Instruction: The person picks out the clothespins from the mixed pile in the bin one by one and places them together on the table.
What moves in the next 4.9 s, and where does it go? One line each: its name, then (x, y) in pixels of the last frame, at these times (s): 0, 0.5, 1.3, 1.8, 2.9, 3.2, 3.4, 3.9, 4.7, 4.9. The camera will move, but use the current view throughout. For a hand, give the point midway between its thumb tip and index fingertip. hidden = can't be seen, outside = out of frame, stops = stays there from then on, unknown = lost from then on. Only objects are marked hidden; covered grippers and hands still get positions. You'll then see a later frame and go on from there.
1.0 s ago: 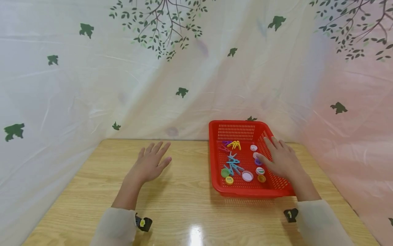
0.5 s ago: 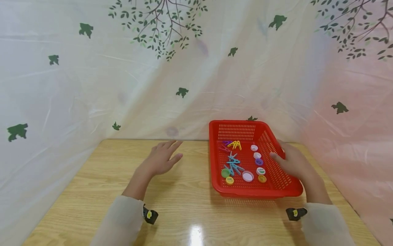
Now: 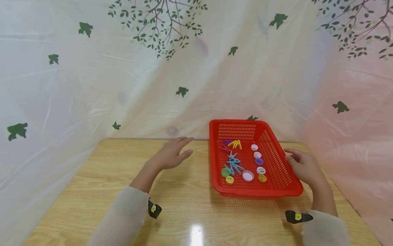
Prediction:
left hand: (194, 145) (203, 141) (233, 149) (235, 157) (231, 162) (230, 162) (230, 162) (233, 159) (235, 166) (235, 166)

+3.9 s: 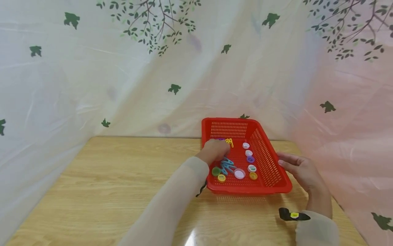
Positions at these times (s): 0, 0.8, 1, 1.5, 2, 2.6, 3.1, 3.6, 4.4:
turquoise clothespin: (228, 161) (230, 163) (230, 164) (230, 164) (233, 161) (239, 152) (235, 144) (208, 134) (169, 136)
left hand: (225, 157) (227, 164) (227, 164) (227, 164) (230, 162) (237, 155) (230, 148) (203, 137) (166, 140)

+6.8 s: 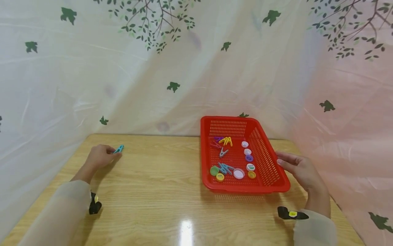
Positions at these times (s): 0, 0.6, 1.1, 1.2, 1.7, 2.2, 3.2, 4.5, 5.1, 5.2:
light blue clothespin: (223, 169) (223, 169) (223, 169) (223, 169) (223, 169) (223, 169) (223, 169) (223, 169) (232, 165) (232, 165)
left hand: (119, 154) (119, 155) (120, 148) (122, 145) (147, 133) (178, 130) (222, 150) (225, 170) (232, 169) (233, 167)

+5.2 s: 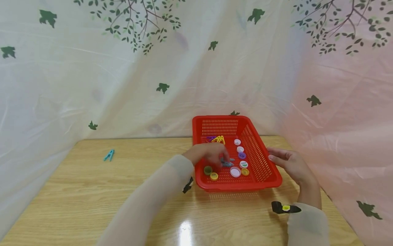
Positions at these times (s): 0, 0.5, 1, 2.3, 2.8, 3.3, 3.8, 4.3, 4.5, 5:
light blue clothespin: (225, 163) (226, 162) (225, 162) (227, 160) (229, 157) (230, 155) (230, 149) (226, 146) (223, 144) (205, 135)
left hand: (226, 165) (225, 161) (224, 164) (225, 162) (227, 160) (229, 156) (229, 152) (224, 149) (221, 146) (203, 139)

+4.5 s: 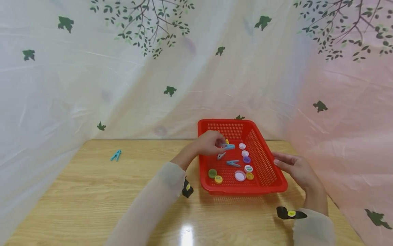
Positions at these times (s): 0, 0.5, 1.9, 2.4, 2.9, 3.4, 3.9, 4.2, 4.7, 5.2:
light blue clothespin: (228, 147) (211, 138) (161, 138) (149, 144) (139, 151) (132, 154) (126, 154) stops
left hand: (226, 149) (208, 141) (160, 141) (148, 146) (139, 154) (132, 157) (127, 157) stops

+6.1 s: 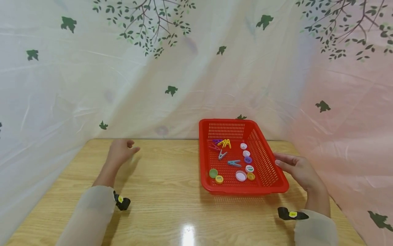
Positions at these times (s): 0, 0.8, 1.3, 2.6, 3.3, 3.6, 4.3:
left hand: (138, 146) (163, 136) (176, 138) (208, 144) (224, 151) (231, 154) (236, 166)

